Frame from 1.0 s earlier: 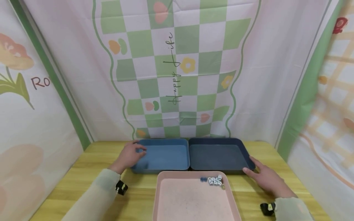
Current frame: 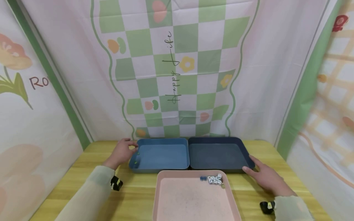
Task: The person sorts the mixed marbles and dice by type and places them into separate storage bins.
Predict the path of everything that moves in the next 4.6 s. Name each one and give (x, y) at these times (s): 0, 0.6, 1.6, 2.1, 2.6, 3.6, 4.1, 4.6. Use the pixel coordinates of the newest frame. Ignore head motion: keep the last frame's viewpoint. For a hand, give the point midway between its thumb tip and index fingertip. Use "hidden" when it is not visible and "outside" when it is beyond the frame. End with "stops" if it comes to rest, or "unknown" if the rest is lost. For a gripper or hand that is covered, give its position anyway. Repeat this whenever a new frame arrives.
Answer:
left hand: (145, 148) (146, 148) (153, 151) (175, 155) (198, 165) (208, 179) stops

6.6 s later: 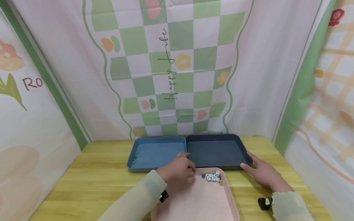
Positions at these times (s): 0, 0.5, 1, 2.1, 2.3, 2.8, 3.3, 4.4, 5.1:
blue glass marble: (194, 173) (189, 165) (177, 156) (145, 147) hidden hidden hidden hidden hidden
left hand: (201, 174) (196, 166) (185, 157) (153, 146) (149, 145) (146, 145) (149, 146) (204, 174) (209, 175)

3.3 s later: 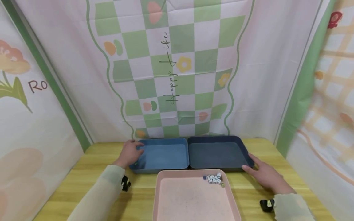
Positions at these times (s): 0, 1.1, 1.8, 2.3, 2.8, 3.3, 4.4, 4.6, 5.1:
blue glass marble: (205, 177) (205, 177) (205, 177) (205, 177) (204, 174) (202, 176) (200, 176) (196, 173) (188, 166)
left hand: (151, 148) (206, 175) (211, 177) (210, 174) (211, 174) (210, 177) (208, 175) (204, 173) (197, 168)

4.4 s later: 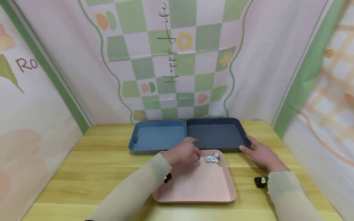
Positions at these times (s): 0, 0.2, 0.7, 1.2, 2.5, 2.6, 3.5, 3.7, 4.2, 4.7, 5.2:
blue glass marble: (199, 158) (195, 156) (188, 149) (179, 142) (142, 131) (142, 131) hidden hidden hidden hidden hidden
left hand: (206, 158) (203, 156) (196, 151) (186, 143) (150, 131) (150, 131) (150, 131) (152, 131) (176, 134) (208, 146) (217, 157)

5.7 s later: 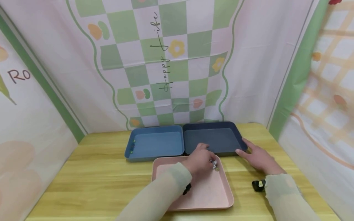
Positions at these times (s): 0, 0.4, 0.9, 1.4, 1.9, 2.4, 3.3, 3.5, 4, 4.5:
white die: hidden hidden hidden (213, 161) (206, 151) (194, 136) hidden hidden hidden (187, 140)
left hand: (222, 162) (224, 164) (223, 164) (219, 165) (211, 153) (201, 136) (199, 132) (202, 135) (213, 147) (219, 165)

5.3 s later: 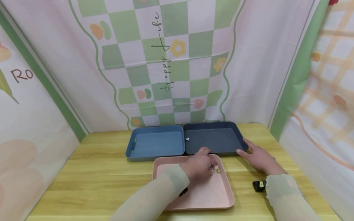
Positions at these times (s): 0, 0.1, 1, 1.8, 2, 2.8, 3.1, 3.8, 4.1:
white die: (211, 168) (211, 168) (209, 167) (201, 143) (194, 136) (191, 153) stops
left hand: (219, 169) (219, 170) (219, 171) (209, 143) (203, 136) (198, 131) (198, 132) (211, 144) (220, 163)

